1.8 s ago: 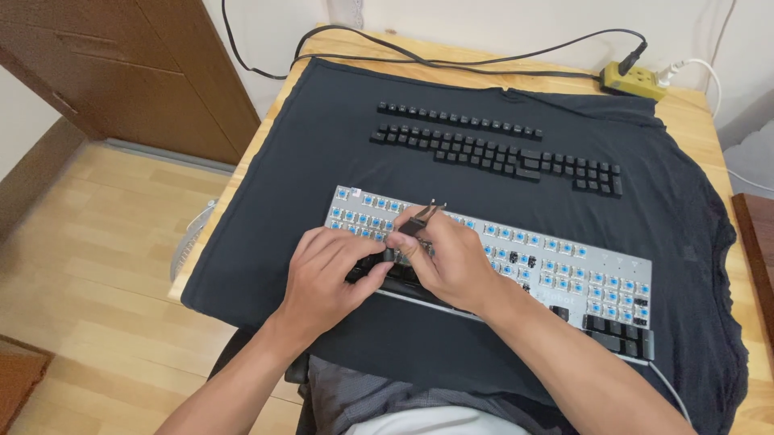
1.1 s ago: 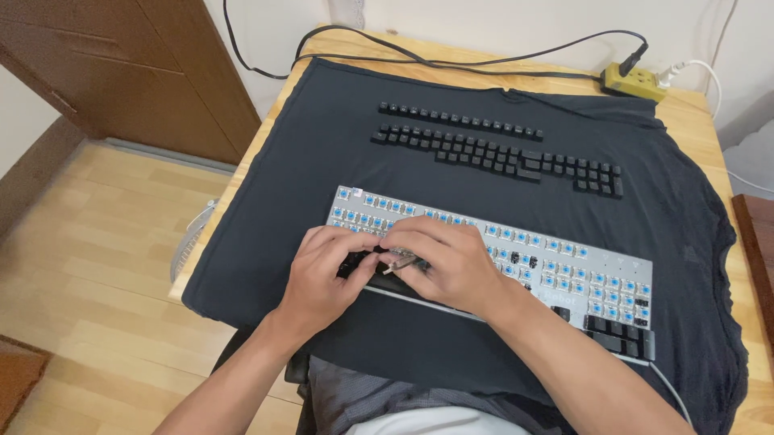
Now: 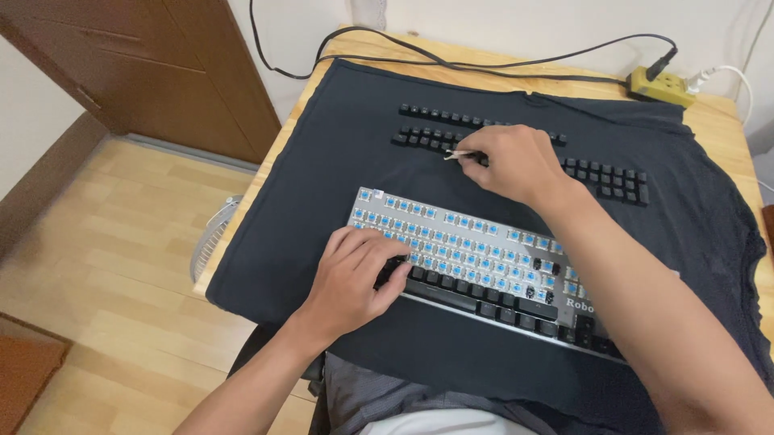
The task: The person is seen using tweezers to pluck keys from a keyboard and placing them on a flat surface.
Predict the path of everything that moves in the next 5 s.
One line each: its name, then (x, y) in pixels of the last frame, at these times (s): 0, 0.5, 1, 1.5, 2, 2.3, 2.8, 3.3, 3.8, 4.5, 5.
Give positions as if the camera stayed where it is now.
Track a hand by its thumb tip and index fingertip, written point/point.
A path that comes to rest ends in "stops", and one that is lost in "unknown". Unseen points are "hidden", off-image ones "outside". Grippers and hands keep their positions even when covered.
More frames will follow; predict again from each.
wire keycap puller with black handle: (464, 155) (455, 162) (476, 137) (472, 148) (426, 230) (428, 229) (376, 248) (400, 236) (417, 226) (413, 231) (427, 235)
left hand: (408, 263)/(410, 249) (406, 264)/(411, 247) (406, 266)/(409, 248) (405, 265)/(410, 249) (397, 258)/(400, 244) (386, 248)/(396, 245) (376, 242)/(388, 241) (378, 242)/(389, 245) (386, 247)/(397, 239) (400, 259)/(391, 243) (386, 248)/(393, 227)
right hand: (466, 160)/(458, 150) (455, 166)/(453, 159) (478, 148)/(472, 131) (483, 162)/(468, 144) (412, 240)/(404, 236) (411, 240)/(410, 235) (383, 253)/(372, 237) (395, 245)/(391, 238) (396, 235)/(401, 236) (395, 238)/(400, 237) (405, 233)/(406, 232)

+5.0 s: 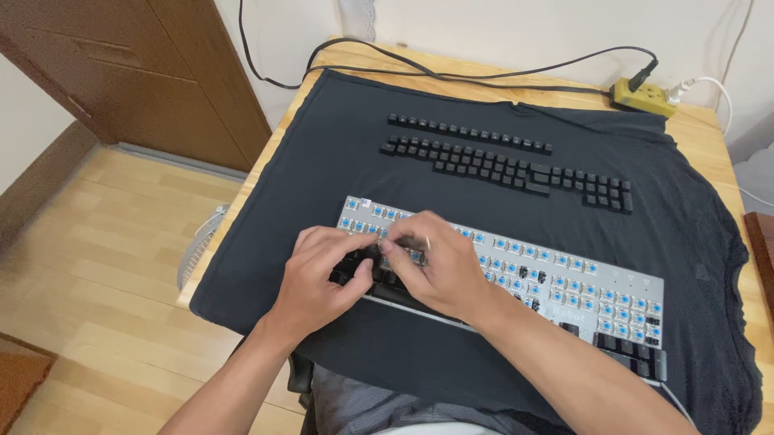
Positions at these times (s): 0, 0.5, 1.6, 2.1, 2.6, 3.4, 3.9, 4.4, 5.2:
wire keycap puller with black handle: (409, 245) (396, 278) (433, 165) (429, 170) (394, 215) (365, 255) (371, 249) (377, 246) (385, 246)
small black keycap: (385, 248) (368, 246) hidden hidden (427, 164) stops
left hand: (369, 258)/(376, 237) (361, 253)/(367, 236) (379, 267)/(384, 262) (384, 274)/(387, 261) (374, 296)/(374, 243) (387, 300)/(367, 245) (378, 281)/(367, 244) (367, 263)/(370, 245) (371, 266)/(369, 243)
right hand: (388, 243)/(388, 242) (377, 251)/(369, 251) (432, 169)/(426, 160) (430, 176)/(426, 165) (380, 232)/(372, 217) (360, 257)/(350, 248) (365, 254)/(366, 248) (369, 248)/(371, 249) (371, 249)/(367, 245)

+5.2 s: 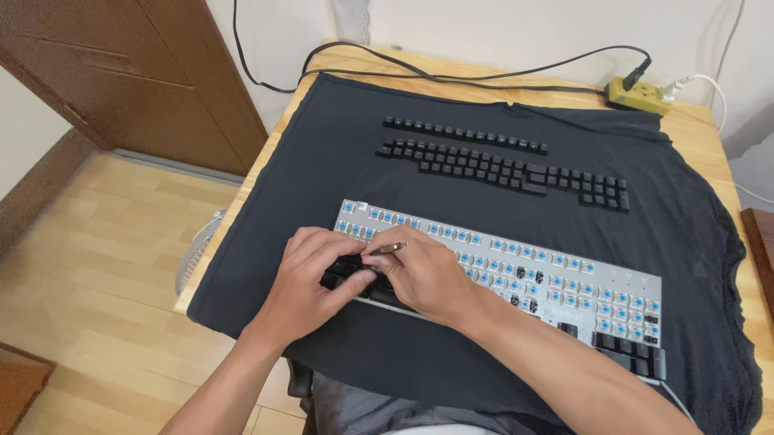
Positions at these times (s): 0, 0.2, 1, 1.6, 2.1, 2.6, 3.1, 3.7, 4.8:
wire keycap puller with black handle: (383, 250) (380, 250) (388, 287) (400, 252) (418, 170) (414, 176) (384, 178) (379, 219) (349, 253)
small black keycap: hidden hidden (357, 253) hidden hidden hidden hidden (413, 165) (413, 165)
left hand: (370, 270)/(367, 247) (367, 270)/(365, 248) (354, 262)/(356, 238) (358, 263)/(363, 238) (363, 268)/(368, 258) (361, 267)/(367, 258) (347, 260)/(357, 250) (333, 245)/(345, 244) (332, 247)/(348, 246)
right hand: (370, 253)/(366, 249) (366, 255)/(362, 249) (380, 254)/(362, 259) (380, 232)/(371, 221) (420, 172)/(412, 160) (419, 177)/(414, 169) (404, 192)/(379, 171) (365, 233)/(371, 222) (348, 257)/(348, 250)

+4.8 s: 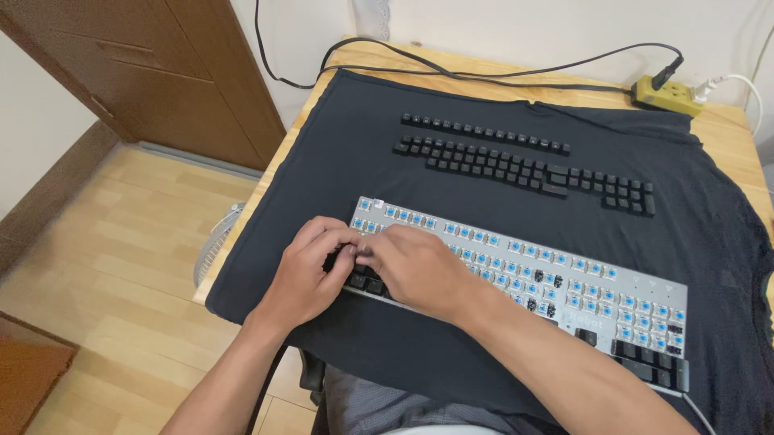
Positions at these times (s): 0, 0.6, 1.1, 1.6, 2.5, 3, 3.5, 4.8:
wire keycap puller with black handle: (364, 251) (377, 242) (378, 243) (383, 237) (434, 182) (426, 162) (417, 171) (353, 248)
small black keycap: hidden hidden hidden (363, 244) hidden hidden hidden (417, 161)
left hand: (348, 244)/(363, 244) (366, 263)/(366, 242) (368, 261)/(363, 244) (363, 254)/(361, 232) (369, 262)/(375, 247) (369, 263)/(372, 253) (366, 263)/(371, 251) (341, 256)/(345, 239)
right hand: (364, 256)/(363, 248) (362, 248)/(379, 254) (359, 250)/(366, 249) (367, 242)/(367, 240) (416, 179)/(413, 173) (429, 167)/(422, 158) (424, 173)/(424, 167) (356, 262)/(364, 244)

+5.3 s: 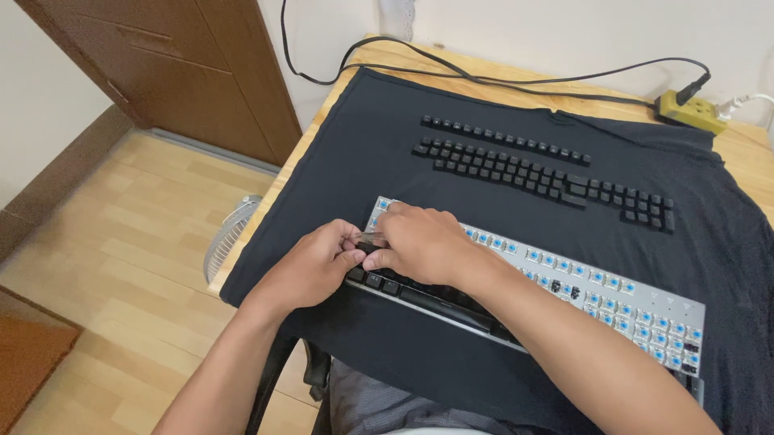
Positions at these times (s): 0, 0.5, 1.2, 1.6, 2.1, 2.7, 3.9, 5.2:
wire keycap puller with black handle: (369, 242) (377, 249) (427, 254) (427, 257) (427, 257) (427, 257) (360, 255) (366, 257)
medium-wide black keycap: (364, 248) (368, 233) (417, 158) (424, 161) stops
left hand: (358, 254)/(357, 244) (368, 235)/(371, 222) (405, 153)/(411, 149) (412, 160)/(417, 152) (417, 161)/(419, 157) (369, 242)/(375, 233) (355, 265)/(356, 257) (350, 261)/(353, 259)
right hand: (370, 263)/(385, 242) (377, 247)/(379, 233) (420, 241)/(420, 228) (422, 242)/(419, 231) (422, 243)/(419, 234) (421, 247)/(418, 234) (373, 271)/(386, 259) (371, 275)/(381, 255)

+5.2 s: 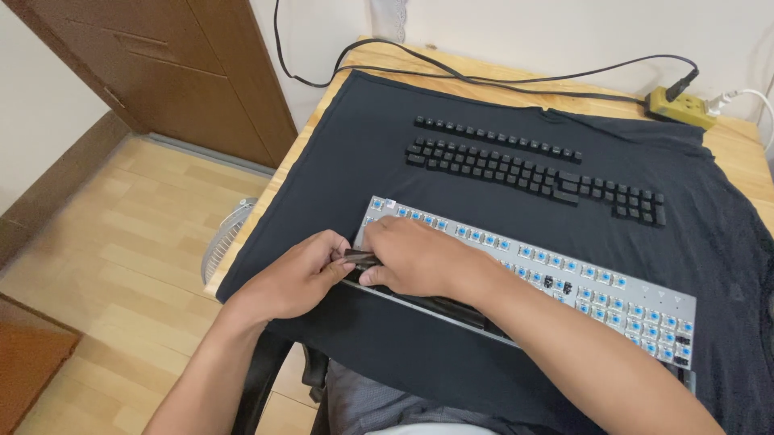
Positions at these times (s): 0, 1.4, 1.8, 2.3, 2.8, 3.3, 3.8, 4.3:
wire keycap puller with black handle: (359, 257) (454, 208) (466, 173) (444, 207) (408, 250) (362, 263) (357, 274) (379, 270)
long black keycap: (359, 262) (409, 167) stops
left hand: (343, 261)/(347, 259) (403, 171)/(406, 157) (405, 172)/(404, 160) (399, 165)/(400, 153) (395, 161)/(398, 155) (382, 176)/(392, 165) (357, 262)/(379, 244) (380, 280)/(386, 253)
right hand: (364, 275)/(374, 255) (457, 217)/(456, 183) (466, 197)/(462, 172) (430, 222)/(427, 214) (403, 257)/(400, 243) (370, 270)/(363, 258) (372, 270)/(367, 264) (387, 267)/(380, 265)

